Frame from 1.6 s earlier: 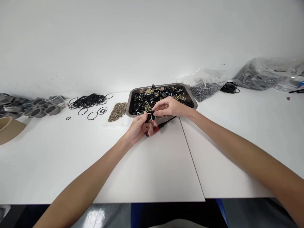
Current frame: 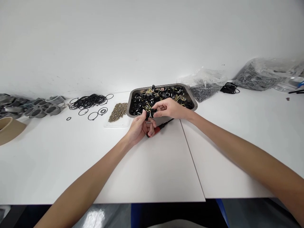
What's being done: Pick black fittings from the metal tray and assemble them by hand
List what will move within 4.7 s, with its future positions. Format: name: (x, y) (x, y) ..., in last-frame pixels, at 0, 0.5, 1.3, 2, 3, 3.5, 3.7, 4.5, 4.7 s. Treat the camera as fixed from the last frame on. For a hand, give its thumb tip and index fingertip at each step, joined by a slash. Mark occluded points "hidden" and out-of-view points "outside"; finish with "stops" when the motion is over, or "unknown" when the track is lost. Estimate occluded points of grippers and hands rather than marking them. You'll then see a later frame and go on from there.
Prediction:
black fitting with brass clip: (150, 114) (150, 114) (149, 114) (156, 120) (154, 117) stops
left hand: (147, 108)/(153, 124) (147, 111)/(151, 120) (146, 110)/(150, 121) (154, 115)/(158, 123) stops
right hand: (153, 116)/(155, 113) (152, 115)/(153, 112) (162, 113)/(153, 111) (163, 111)/(154, 108) (159, 112)/(154, 112) (156, 115)/(156, 114) (156, 114)/(156, 114) (155, 115)/(156, 114) (156, 118)/(155, 115)

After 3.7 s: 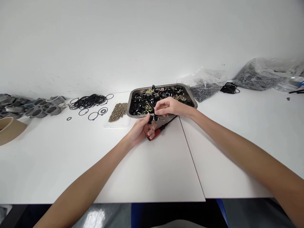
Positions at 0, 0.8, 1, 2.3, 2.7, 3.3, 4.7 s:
left hand: (152, 113)/(154, 122) (152, 114)/(154, 122) (152, 114)/(155, 121) (154, 116)/(155, 123) (152, 117)/(156, 123) (156, 121)/(159, 118) (156, 119)/(161, 119)
right hand: (156, 114)/(156, 114) (155, 116)/(156, 114) (156, 118)/(154, 115) (157, 116)/(156, 115) (156, 116)/(156, 115) (156, 109)/(157, 113) (155, 107)/(156, 112)

